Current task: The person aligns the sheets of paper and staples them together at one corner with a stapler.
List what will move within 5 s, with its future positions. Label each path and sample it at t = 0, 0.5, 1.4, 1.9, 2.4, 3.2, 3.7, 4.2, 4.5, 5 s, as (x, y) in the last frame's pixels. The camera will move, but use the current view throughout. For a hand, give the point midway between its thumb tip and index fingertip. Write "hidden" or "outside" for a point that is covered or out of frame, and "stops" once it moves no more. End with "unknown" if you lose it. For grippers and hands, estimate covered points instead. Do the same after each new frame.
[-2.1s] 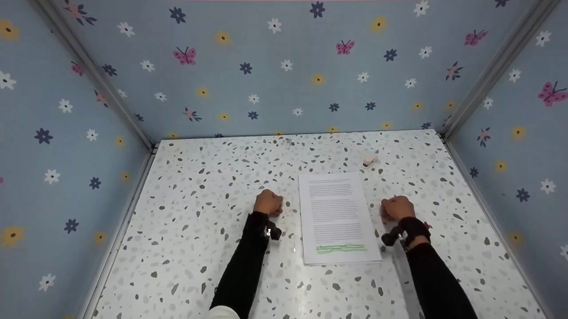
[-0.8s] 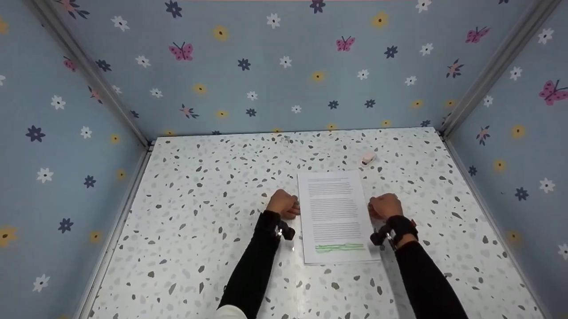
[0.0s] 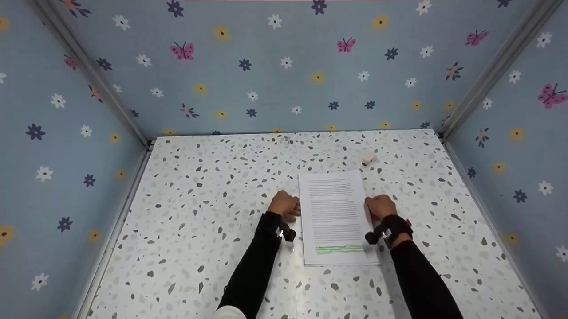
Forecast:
stack of printed paper sheets with green highlighting: (336, 216) (337, 216) (333, 206) (321, 204) (314, 200) (311, 198) (310, 206) (309, 209) stops
left hand: (292, 200) (291, 200) (287, 189) (281, 189) (280, 171) (280, 162) (277, 150) (278, 153) stops
right hand: (362, 200) (359, 202) (351, 191) (339, 189) (334, 184) (327, 169) (323, 175) (332, 160) (324, 161) (327, 154)

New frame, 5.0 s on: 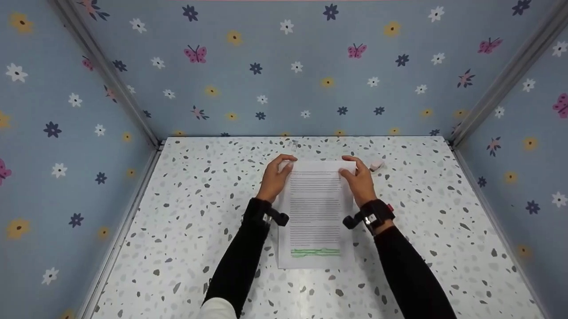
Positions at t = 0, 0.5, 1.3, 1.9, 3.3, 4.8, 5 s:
stack of printed paper sheets with green highlighting: (315, 215) (316, 215) (317, 216) (315, 211) (312, 212) (309, 231) (309, 231)
left hand: (287, 158) (288, 158) (284, 154) (286, 169) (282, 174) (294, 162) (300, 174)
right hand: (335, 159) (336, 156) (335, 159) (340, 154) (331, 181) (325, 200) (325, 200)

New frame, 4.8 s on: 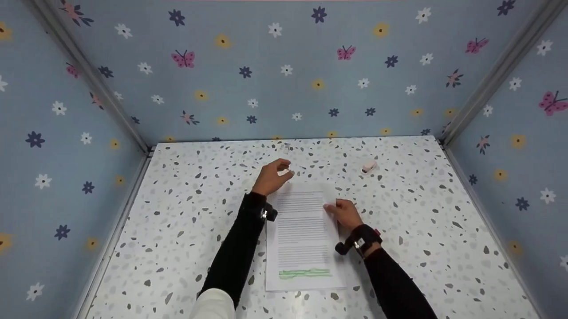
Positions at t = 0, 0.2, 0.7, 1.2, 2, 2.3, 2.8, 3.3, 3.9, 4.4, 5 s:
small pink stapler: (369, 167) (369, 167) (369, 167) (369, 167) (369, 170) (368, 170) (366, 165) (359, 188) (355, 214) (347, 209) (343, 209)
left hand: (286, 165) (292, 177) (290, 185) (291, 186) (292, 189) (291, 190) (291, 189) (291, 189) (292, 189) stops
right hand: (319, 203) (319, 203) (319, 201) (358, 151) (361, 165) (362, 166) (358, 162) (351, 187) (347, 213) (338, 206) (333, 206)

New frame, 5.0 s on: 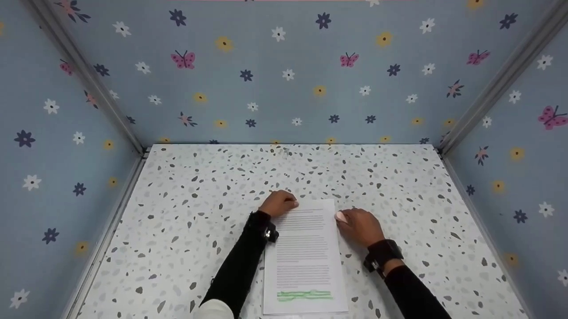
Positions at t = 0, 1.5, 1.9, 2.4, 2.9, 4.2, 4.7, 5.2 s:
small pink stapler: (342, 217) (335, 215) (336, 212) (334, 207) (334, 207) (330, 208) hidden hidden
right hand: (331, 214) (325, 211) (327, 208) stops

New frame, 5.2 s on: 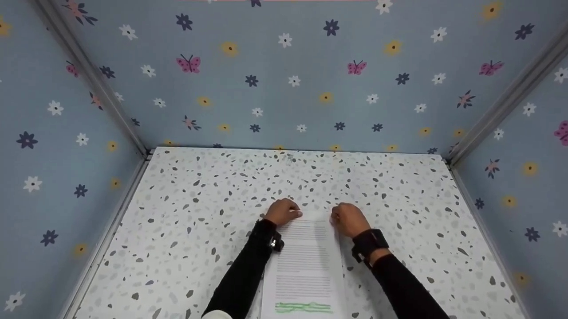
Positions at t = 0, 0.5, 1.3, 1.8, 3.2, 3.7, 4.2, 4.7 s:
small pink stapler: hidden hidden (332, 220) (334, 219) (354, 212) (380, 223) (385, 237) (384, 237)
right hand: (327, 215) (327, 212) (327, 214) (327, 213) (352, 210) (375, 217) (377, 230) (378, 231)

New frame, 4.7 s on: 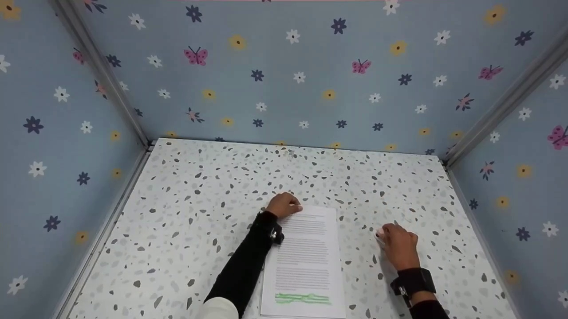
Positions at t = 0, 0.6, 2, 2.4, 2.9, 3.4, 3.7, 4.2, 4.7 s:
stack of printed paper sheets with green highlighting: (304, 260) (304, 260) (304, 260) (303, 259) (304, 259) (305, 252) (304, 250) (301, 243) (299, 234)
left hand: (294, 204) (294, 204) (294, 203) (294, 203) (292, 203) (269, 203) (269, 210) (268, 202) (263, 197)
right hand: (375, 226) (372, 221) (328, 204) (323, 202) (317, 212) (320, 207) (321, 206) (320, 201) (319, 194)

